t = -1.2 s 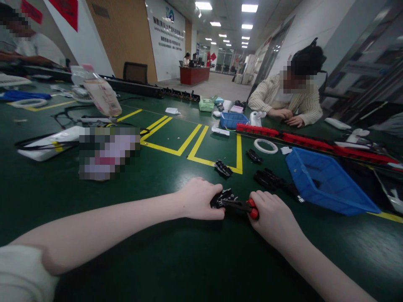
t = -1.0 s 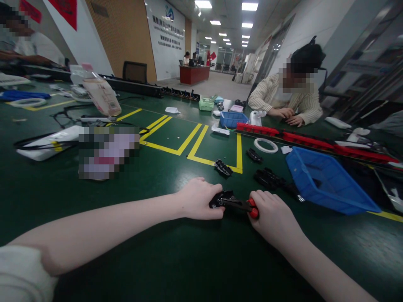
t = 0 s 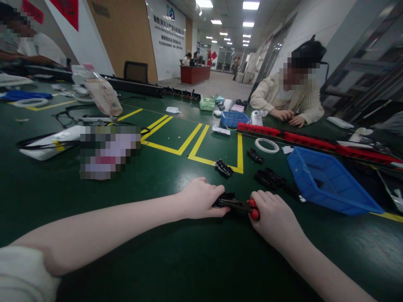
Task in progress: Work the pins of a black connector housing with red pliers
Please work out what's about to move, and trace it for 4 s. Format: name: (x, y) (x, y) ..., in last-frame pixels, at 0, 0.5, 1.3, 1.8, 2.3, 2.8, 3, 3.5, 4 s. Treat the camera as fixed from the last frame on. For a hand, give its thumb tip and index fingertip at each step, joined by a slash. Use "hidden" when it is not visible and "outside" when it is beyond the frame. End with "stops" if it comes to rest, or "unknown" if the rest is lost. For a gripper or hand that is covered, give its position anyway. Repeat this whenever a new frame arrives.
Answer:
black connector housing: (224, 200) (221, 203) (220, 215) stops
left hand: (229, 211)/(217, 200) (227, 215)/(217, 202) (226, 232)/(215, 212) stops
right hand: (255, 209)/(251, 205) (246, 205)/(250, 198) (250, 205)/(247, 209) stops

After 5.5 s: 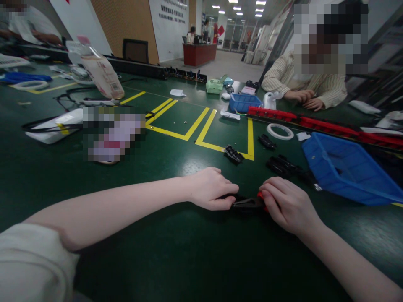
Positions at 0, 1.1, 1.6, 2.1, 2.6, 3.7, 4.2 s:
left hand: (235, 201)/(226, 198) (235, 224)/(226, 197) (236, 215)/(225, 197) stops

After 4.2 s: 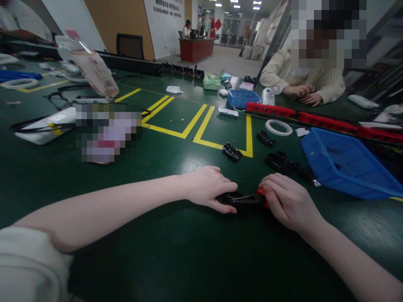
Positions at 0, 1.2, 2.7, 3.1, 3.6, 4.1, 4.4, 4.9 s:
right hand: (263, 189)/(260, 194) (265, 189)/(260, 191) (268, 188)/(262, 192) (267, 189)/(261, 193) (266, 190)/(262, 194) (268, 188)/(263, 192) (265, 189)/(262, 193) (272, 187)/(265, 189)

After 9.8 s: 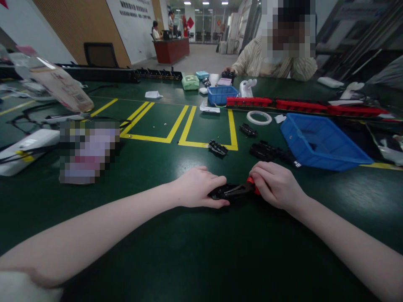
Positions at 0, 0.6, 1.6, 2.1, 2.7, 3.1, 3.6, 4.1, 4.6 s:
red-handled needle-nose pliers: (251, 186) (251, 186) (253, 184) (253, 185) (267, 194) (269, 187) (265, 201) (262, 206) (262, 208)
left hand: (228, 205)/(219, 191) (227, 206)/(217, 192) (226, 206)/(218, 192) (225, 206)/(218, 193) (221, 212)/(218, 190) (221, 207)/(216, 190) (224, 211)/(214, 195) (223, 211)/(214, 195) (222, 214)/(215, 195)
right hand: (253, 176)/(251, 182) (252, 176)/(252, 182) (254, 175)/(252, 178) (255, 182)/(252, 176) (270, 204)/(270, 176) (275, 196)/(279, 172) (269, 213)/(268, 188) (268, 217)/(265, 194) (267, 220)/(266, 197)

